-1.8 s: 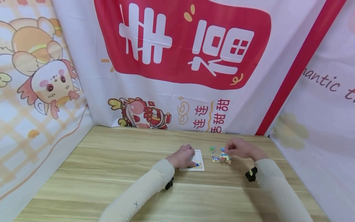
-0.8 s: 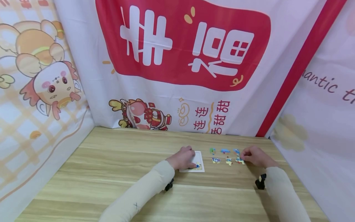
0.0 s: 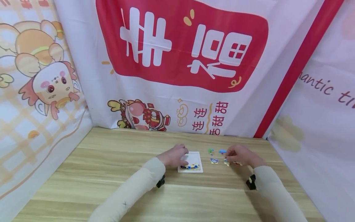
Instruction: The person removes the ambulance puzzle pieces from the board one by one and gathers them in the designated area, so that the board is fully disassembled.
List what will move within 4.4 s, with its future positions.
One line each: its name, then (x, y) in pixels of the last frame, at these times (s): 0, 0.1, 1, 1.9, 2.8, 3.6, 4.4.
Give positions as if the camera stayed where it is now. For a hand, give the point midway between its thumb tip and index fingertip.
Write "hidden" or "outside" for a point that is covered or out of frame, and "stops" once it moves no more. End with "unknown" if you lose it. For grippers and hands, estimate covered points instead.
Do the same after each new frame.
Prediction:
yellow corner puzzle piece with blue stripe: (184, 167) (184, 167) (184, 166) (183, 166) (184, 165) (196, 162) (217, 170)
left hand: (186, 159) (184, 160) (180, 164) stops
right hand: (223, 158) (217, 158) (182, 163) (181, 164) (181, 161) (195, 157) (215, 165)

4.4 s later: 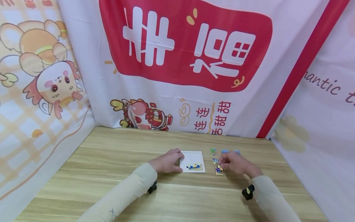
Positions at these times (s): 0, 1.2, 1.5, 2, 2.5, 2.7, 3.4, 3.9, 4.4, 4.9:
yellow and blue edge puzzle piece: (191, 167) (191, 167) (191, 167) (191, 167) (192, 166) (192, 166) (203, 164) (228, 168) (231, 172) (232, 173)
right hand: (217, 165) (201, 162) (192, 164) (192, 165) (192, 165) (192, 164) (204, 160) (228, 165) (230, 169) (230, 170)

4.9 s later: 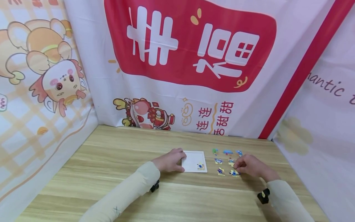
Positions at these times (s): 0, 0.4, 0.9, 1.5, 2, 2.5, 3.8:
yellow corner puzzle piece with blue wheel: (201, 166) (201, 166) (201, 166) (201, 166) (201, 165) (202, 164) (247, 172)
right hand: (232, 170) (219, 165) (201, 162) (198, 165) (199, 162) (201, 159) (244, 168)

